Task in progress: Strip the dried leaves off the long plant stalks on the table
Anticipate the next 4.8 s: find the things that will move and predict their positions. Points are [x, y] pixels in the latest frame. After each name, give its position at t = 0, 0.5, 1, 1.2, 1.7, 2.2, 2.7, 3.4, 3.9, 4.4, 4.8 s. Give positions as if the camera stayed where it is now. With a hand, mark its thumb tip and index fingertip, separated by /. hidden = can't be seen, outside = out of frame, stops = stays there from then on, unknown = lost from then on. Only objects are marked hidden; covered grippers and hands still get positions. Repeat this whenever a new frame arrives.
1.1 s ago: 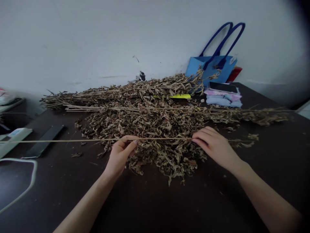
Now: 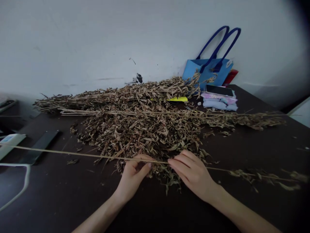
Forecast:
long dried plant stalk: [153, 162] [154, 160] [154, 159] [153, 159] [153, 161] [152, 166] [152, 166] [149, 151] [150, 167] [136, 150] [132, 146]
left hand: [154, 163]/[155, 163] [151, 161]/[152, 161] [150, 160]/[151, 160] [149, 160]/[151, 160] [147, 159]/[149, 161] [153, 166]/[156, 163] [151, 163]/[154, 162] [134, 150]/[131, 138] [156, 167]/[157, 163] [135, 149]/[137, 150] [128, 145]/[129, 146]
right hand: [175, 165]/[168, 164] [175, 165]/[168, 163] [175, 164]/[168, 163] [175, 165]/[169, 163] [175, 166]/[168, 163] [172, 169]/[166, 167] [172, 170]/[166, 168] [181, 161]/[175, 157] [171, 169]/[165, 164] [186, 154]/[182, 145] [189, 146]/[187, 136]

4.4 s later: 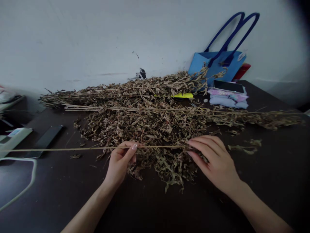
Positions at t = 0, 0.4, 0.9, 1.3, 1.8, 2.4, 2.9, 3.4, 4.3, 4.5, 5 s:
long dried plant stalk: [138, 147] [135, 142] [133, 144] [134, 145] [134, 141] [137, 118] [136, 124] [136, 135] [136, 142] [136, 142] [136, 138]
left hand: [137, 146]/[139, 147] [131, 141]/[131, 143] [140, 146]/[139, 144] [140, 148]/[139, 145] [137, 147]/[137, 145] [130, 148]/[131, 146] [137, 162]/[139, 162] [144, 158]/[145, 155] [159, 146]/[164, 147] [158, 146]/[161, 152] [157, 149]/[158, 148]
right hand: [191, 153]/[187, 144] [195, 145]/[192, 134] [190, 150]/[186, 148] [190, 152]/[184, 150] [191, 153]/[187, 151] [199, 146]/[195, 143] [195, 148]/[191, 145] [187, 153]/[183, 151] [186, 155]/[181, 154] stops

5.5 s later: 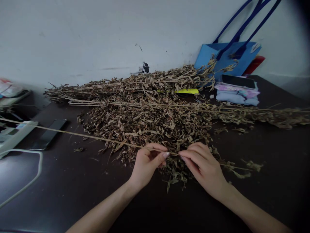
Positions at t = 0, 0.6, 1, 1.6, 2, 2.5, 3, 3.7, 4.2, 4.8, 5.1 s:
long dried plant stalk: [136, 146] [136, 145] [134, 141] [121, 132] [119, 132] [118, 132] [118, 135] [116, 135] stops
left hand: [169, 153]/[166, 151] [161, 151]/[162, 147] [159, 145]/[158, 148] [140, 134]/[141, 137] [140, 134]/[139, 136] [140, 135]/[139, 135] [146, 138]/[147, 138] [150, 142]/[148, 143] [151, 144]/[151, 144] [149, 143]/[148, 139] [147, 140]/[145, 141]
right hand: [185, 158]/[179, 155] [187, 156]/[181, 155] [182, 159]/[177, 147] [213, 140]/[206, 136] [198, 146]/[193, 144] [196, 147]/[193, 146] [193, 148]/[191, 148] [191, 150]/[188, 151] stops

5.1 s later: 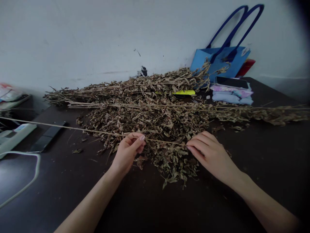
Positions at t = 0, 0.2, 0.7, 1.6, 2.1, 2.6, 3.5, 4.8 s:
left hand: [145, 138]/[144, 139] [147, 140]/[146, 139] [149, 140]/[149, 142] [153, 144]/[153, 146] [147, 138]/[147, 140] [144, 136]/[145, 138] [144, 137]/[145, 139] [156, 146]/[157, 144]
right hand: [190, 147]/[188, 147] [191, 146]/[188, 147] [189, 148]/[187, 148] [200, 145]/[193, 142] [178, 169]/[167, 160] [180, 161]/[169, 152] [187, 161]/[181, 159] [186, 155]/[184, 156]

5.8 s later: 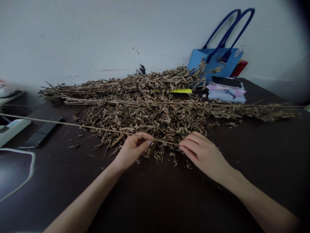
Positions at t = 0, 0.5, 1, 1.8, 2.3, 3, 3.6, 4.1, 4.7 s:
long dried plant stalk: [109, 130] [109, 129] [110, 131] [109, 128] [106, 129] stops
left hand: [153, 142]/[155, 140] [150, 140]/[154, 139] [153, 142]/[154, 143] [161, 147]/[159, 146] [167, 155]/[164, 150] [164, 148]/[163, 153] [165, 150]/[166, 156] [163, 149]/[164, 154] [160, 146]/[162, 151]
right hand: [183, 147]/[180, 149] [183, 147]/[180, 149] [183, 147]/[181, 149] [177, 153]/[175, 155] [175, 158]/[172, 161] [176, 158]/[171, 153] [176, 157]/[173, 162] [185, 148]/[178, 149] [179, 156]/[178, 157]

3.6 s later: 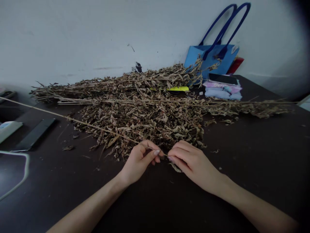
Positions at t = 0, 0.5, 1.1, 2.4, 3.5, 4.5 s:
left hand: [161, 150]/[163, 155] [159, 149]/[161, 154] [156, 145]/[158, 151] [154, 143]/[157, 148] [155, 143]/[154, 147] [155, 143]/[153, 148]
right hand: [172, 156]/[170, 161] [181, 147]/[175, 148] [176, 155]/[175, 156] [183, 146]/[179, 149] [178, 153]/[175, 158] [184, 142]/[181, 144]

